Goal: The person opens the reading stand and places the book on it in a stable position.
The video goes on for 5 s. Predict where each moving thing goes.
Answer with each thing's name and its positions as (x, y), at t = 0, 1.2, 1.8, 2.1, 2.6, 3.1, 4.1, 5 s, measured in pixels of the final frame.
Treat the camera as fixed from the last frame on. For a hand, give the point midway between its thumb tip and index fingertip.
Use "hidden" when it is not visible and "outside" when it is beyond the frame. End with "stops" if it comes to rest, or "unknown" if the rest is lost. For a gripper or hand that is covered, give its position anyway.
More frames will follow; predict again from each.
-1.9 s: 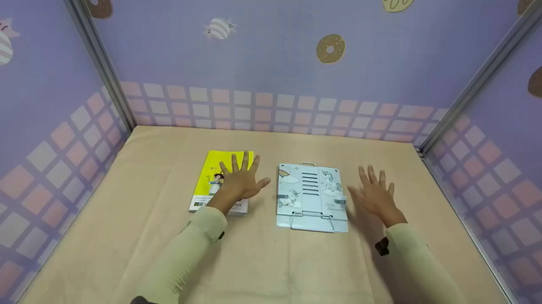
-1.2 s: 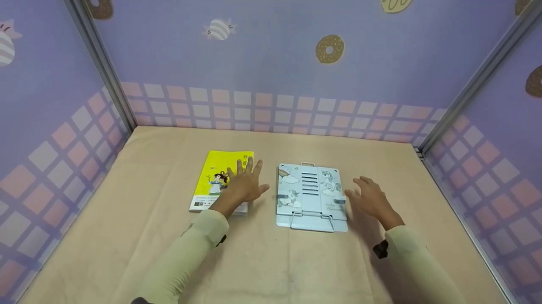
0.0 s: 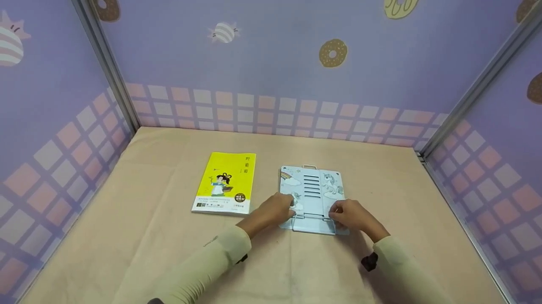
left hand: (290, 206) (294, 214) (294, 216) (294, 215) (281, 182) (276, 181) (275, 183) (279, 176)
right hand: (327, 213) (329, 218) (331, 219) (332, 219) (344, 187) (344, 188) (342, 191) (347, 190)

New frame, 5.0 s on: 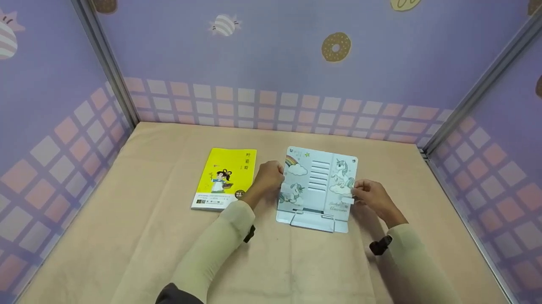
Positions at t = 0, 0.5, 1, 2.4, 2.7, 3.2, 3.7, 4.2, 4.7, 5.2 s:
light blue unicorn reading stand: (317, 186) (316, 185) (310, 186) (299, 187) stops
left hand: (280, 173) (280, 162) (283, 153) (305, 139) stops
right hand: (349, 187) (345, 197) (327, 206) (296, 210) (298, 207) (341, 198) (344, 204) (345, 197) (330, 196) (317, 199)

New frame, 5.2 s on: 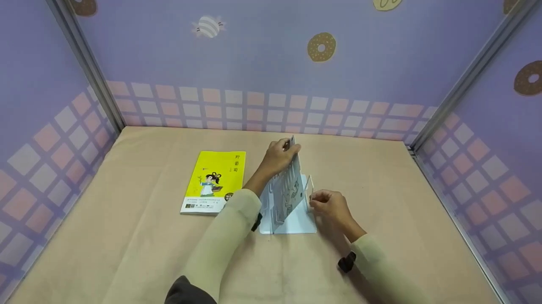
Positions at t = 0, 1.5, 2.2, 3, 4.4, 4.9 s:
light blue unicorn reading stand: (286, 186) (296, 188) (296, 188) (296, 189) (297, 183) (299, 179)
left hand: (291, 139) (304, 144) (295, 148) (288, 152) (273, 150) (267, 156)
right hand: (307, 199) (300, 197) (301, 200) (291, 205) (314, 202) (327, 192)

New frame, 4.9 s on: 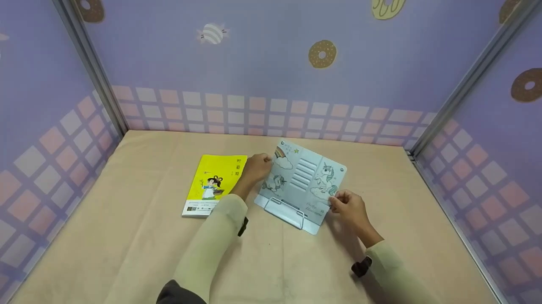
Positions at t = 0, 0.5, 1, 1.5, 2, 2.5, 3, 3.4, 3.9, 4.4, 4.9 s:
yellow book: (216, 184) (216, 184) (216, 184) (216, 184) (216, 184) (217, 185) (219, 185) (222, 187) (224, 183) (232, 169) (251, 153)
left hand: (269, 160) (268, 165) (270, 169) (230, 171) (193, 178) (191, 185) (193, 185) (195, 186) (194, 184) (204, 173) (221, 159)
right hand: (328, 196) (333, 186) (336, 180) (318, 167) (264, 177) (246, 196) (244, 200) (245, 198) (245, 196) (254, 185) (275, 173)

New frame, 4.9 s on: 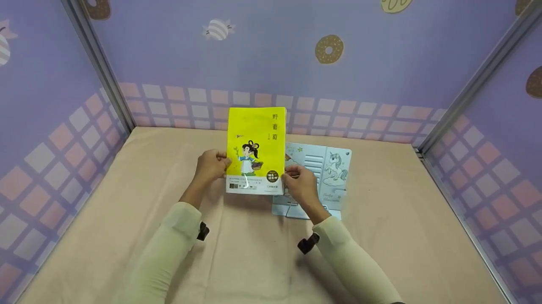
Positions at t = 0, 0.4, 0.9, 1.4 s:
yellow book: (256, 150) (278, 142) (306, 139) (320, 143)
left hand: (227, 156) (247, 149) (273, 143) (285, 147)
right hand: (281, 170) (302, 163) (327, 162) (338, 164)

